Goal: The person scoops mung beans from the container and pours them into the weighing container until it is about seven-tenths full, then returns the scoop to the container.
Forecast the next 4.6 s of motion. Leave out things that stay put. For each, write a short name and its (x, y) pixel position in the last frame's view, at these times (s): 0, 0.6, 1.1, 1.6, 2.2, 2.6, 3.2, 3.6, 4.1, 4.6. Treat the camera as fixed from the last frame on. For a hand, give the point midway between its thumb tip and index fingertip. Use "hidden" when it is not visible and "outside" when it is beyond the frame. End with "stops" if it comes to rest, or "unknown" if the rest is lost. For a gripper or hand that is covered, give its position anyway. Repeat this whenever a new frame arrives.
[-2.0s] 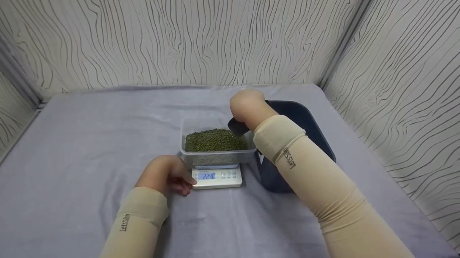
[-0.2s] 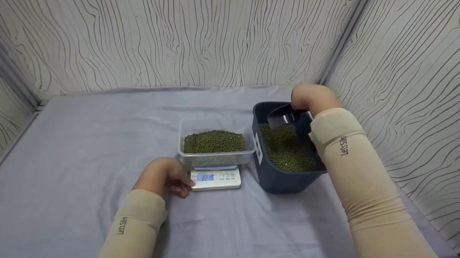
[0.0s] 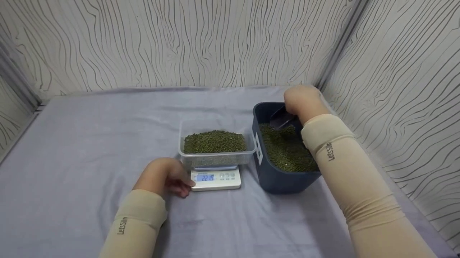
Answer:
black plastic scoop: (282, 119) (275, 128) (274, 138) (279, 146) (282, 152) (281, 151) (281, 146) (282, 144) (283, 140) (283, 135)
right hand: (299, 113) (281, 123) (277, 135) (282, 146) (290, 149) (290, 149) (293, 144) (296, 139) (297, 137) (299, 132)

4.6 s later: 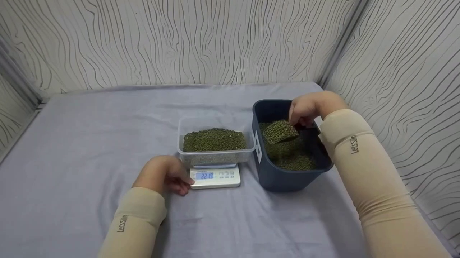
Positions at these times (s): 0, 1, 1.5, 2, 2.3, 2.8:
black plastic scoop: (282, 133) (289, 122) (291, 120) (291, 117) (284, 114) (266, 114)
right hand: (299, 130) (306, 124) (308, 124) (308, 122) (303, 119) (284, 117)

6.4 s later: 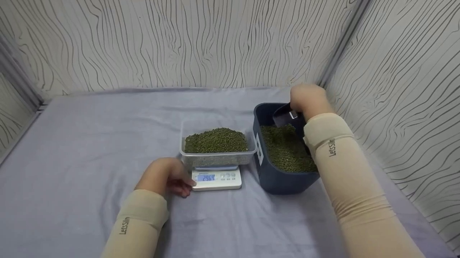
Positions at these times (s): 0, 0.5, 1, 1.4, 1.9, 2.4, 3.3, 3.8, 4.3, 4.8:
black plastic scoop: (287, 118) (285, 123) (284, 132) (282, 140) (280, 152) (282, 156) (284, 148) (285, 142) (286, 135) (292, 130)
right hand: (303, 110) (293, 111) (289, 127) (288, 136) (289, 147) (289, 154) (297, 144) (301, 137) (303, 131) (310, 128)

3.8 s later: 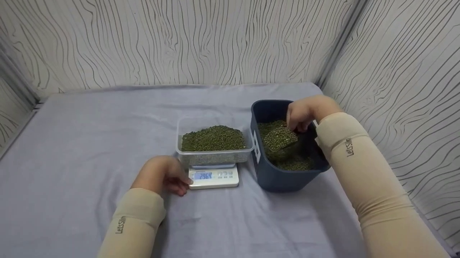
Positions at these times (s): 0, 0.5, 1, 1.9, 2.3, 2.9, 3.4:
black plastic scoop: (282, 139) (284, 133) (290, 127) (296, 123) (296, 122) (291, 120) (268, 117)
right hand: (299, 134) (301, 128) (308, 126) (313, 126) (313, 126) (308, 123) (287, 119)

